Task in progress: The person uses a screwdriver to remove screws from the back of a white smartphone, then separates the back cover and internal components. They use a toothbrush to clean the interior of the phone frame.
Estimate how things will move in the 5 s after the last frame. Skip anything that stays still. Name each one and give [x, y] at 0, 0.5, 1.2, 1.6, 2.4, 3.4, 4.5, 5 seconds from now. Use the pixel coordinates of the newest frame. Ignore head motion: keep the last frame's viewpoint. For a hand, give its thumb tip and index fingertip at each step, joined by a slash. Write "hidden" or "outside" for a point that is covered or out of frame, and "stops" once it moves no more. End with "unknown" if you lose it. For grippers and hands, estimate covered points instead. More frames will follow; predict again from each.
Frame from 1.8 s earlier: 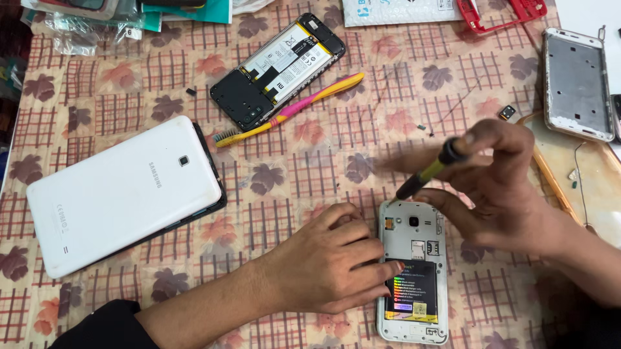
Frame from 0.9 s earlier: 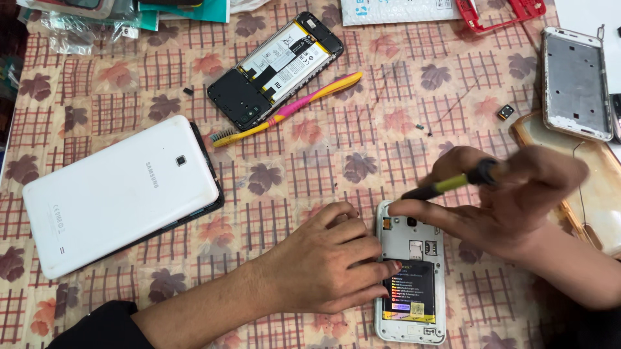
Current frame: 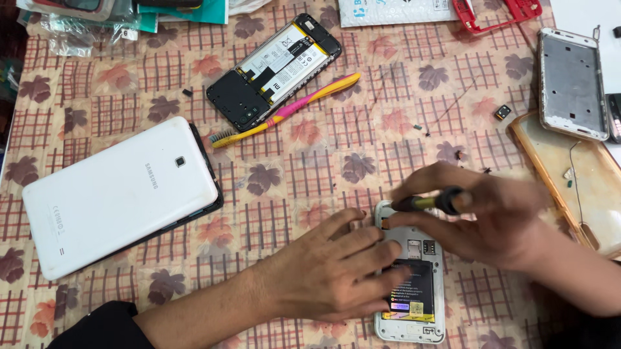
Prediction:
black and yellow-green screwdriver: [423, 204] [526, 91] [541, 124] [541, 123] [473, 184] [470, 190] [476, 251] [478, 273]
white smartphone with exposed battery: [409, 271] [411, 269] [404, 254] stops
left hand: [388, 312]/[402, 271] [391, 339]/[419, 323] [393, 328]/[409, 306] [390, 322]/[406, 303] [392, 326]/[407, 290] stops
right hand: [406, 221]/[458, 191] [479, 126]/[489, 93] [532, 147]/[571, 71] [530, 143]/[561, 73] [470, 213]/[503, 136] [470, 221]/[501, 145] [488, 264]/[499, 261] [507, 293]/[447, 267]

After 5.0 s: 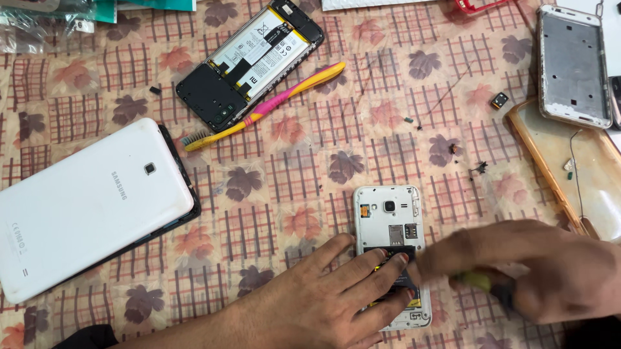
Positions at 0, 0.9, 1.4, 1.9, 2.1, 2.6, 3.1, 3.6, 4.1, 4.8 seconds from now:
black and yellow-green screwdriver: [473, 278] [476, 256] [458, 263] [586, 90] [561, 83] [534, 99] [544, 135] [481, 237] [470, 251] [465, 263]
white smartphone with exposed battery: [392, 258] [393, 256] [391, 256] [372, 217] [368, 213] [370, 214] [370, 217] stops
left hand: [382, 332]/[401, 295] [381, 327]/[398, 294] [380, 335]/[397, 296] [372, 295]/[380, 255] [365, 285]/[374, 254] [368, 303]/[372, 259] [358, 307]/[369, 263] [366, 303]/[375, 264] [369, 305]/[378, 263] [372, 303]/[380, 263]
right hand: [503, 302]/[440, 270] [481, 293]/[460, 270] [451, 295]/[432, 256] [558, 97]/[559, 88] [527, 111]/[530, 91] [511, 132]/[508, 105] [495, 169]/[494, 151] [459, 268]/[458, 229] [530, 219]/[438, 252] [505, 245]/[446, 272]

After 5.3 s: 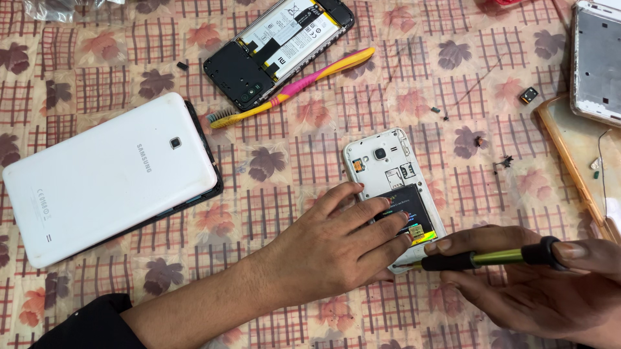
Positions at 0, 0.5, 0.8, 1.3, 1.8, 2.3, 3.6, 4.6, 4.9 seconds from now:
black and yellow-green screwdriver: [483, 259] [480, 264] [485, 271] [482, 267] [482, 265] [480, 265] [470, 258] outside outside
right hand: [513, 242]/[456, 259] [538, 257]/[456, 266] [534, 255]/[459, 262] [531, 252]/[455, 260] [539, 251]/[460, 260] [529, 249]/[454, 262] [537, 251]/[442, 250] outside [613, 127]/[616, 101]

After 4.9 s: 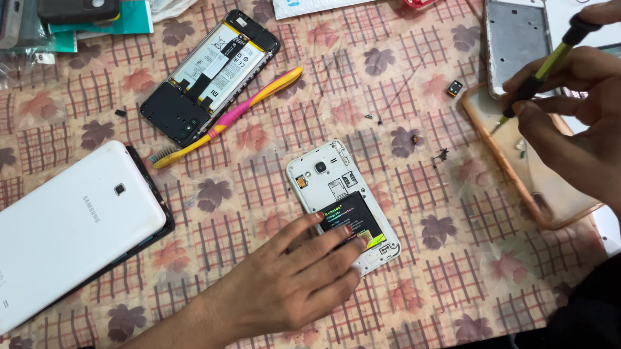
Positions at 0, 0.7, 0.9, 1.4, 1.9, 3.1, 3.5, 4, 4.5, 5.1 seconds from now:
black and yellow-green screwdriver: [543, 70] [509, 114] [494, 123] [466, 200] [468, 176] [464, 178] [427, 193] [393, 213] [343, 187] [335, 184]
white smartphone with exposed battery: [343, 207] [344, 212] [343, 212] [342, 209] [349, 210] [352, 291] [355, 283] [368, 281] stops
yellowed clear phone case: [532, 160] [472, 183] [464, 185] [453, 230] stops
left hand: [342, 293]/[349, 275] [344, 297]/[358, 265] [340, 286]/[361, 259] [343, 290]/[363, 234] [324, 261]/[342, 201] outside/[349, 338] outside/[368, 321] [334, 259]/[316, 215] stops
right hand: [533, 117]/[530, 94] [493, 144]/[546, 62] [484, 157]/[528, 77] [446, 217]/[441, 188] [448, 192]/[444, 173] [438, 199]/[441, 168] [412, 217]/[444, 162] [372, 224]/[425, 198] [337, 206]/[364, 163] [323, 210]/[357, 166]

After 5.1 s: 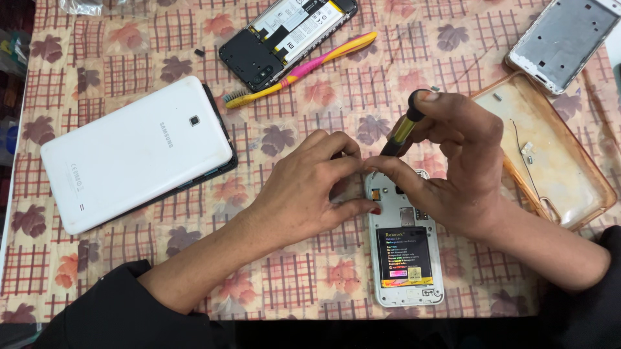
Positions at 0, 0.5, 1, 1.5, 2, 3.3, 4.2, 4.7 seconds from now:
black and yellow-green screwdriver: [401, 132] [412, 141] [416, 148] [421, 150] [425, 141] [452, 139] [409, 133] [415, 133]
white smartphone with exposed battery: [404, 238] [402, 236] [400, 234] [401, 235] [401, 236] [399, 226] stops
left hand: [374, 215]/[362, 170] [369, 201]/[356, 178] [356, 183]/[360, 174] [358, 186]/[361, 175] [371, 181]/[367, 159] [374, 170]/[367, 153] [361, 192]/[363, 162] [366, 170]/[364, 161]
right hand: [378, 162]/[435, 108] [395, 160]/[439, 102] [418, 164]/[455, 126] [424, 152]/[452, 120] [425, 156]/[462, 119] [444, 150]/[498, 109] [396, 158]/[459, 106] [406, 153]/[458, 99]

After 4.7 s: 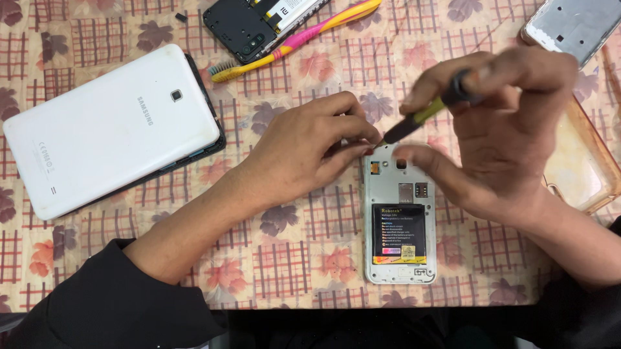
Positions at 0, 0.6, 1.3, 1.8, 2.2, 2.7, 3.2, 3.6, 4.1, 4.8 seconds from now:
black and yellow-green screwdriver: [425, 112] [443, 110] [455, 110] [444, 127] [449, 119] [439, 113] [457, 102] [532, 162] [504, 194] [503, 208]
left hand: [367, 152]/[366, 143] [365, 152]/[365, 136] [368, 147]/[376, 125] [367, 151]/[372, 132] [362, 145]/[366, 129] [369, 141]/[367, 127] [347, 110]/[348, 105] [389, 195]/[386, 146] [384, 175]/[381, 146] [394, 184]/[399, 156]
right hand: [413, 134]/[478, 72] [442, 121]/[503, 72] [445, 129]/[477, 74] [435, 143]/[490, 92] [442, 137]/[498, 78] [428, 135]/[493, 76] [443, 125]/[491, 57] [493, 171]/[506, 139] [489, 221]/[529, 159] [481, 231]/[543, 201]

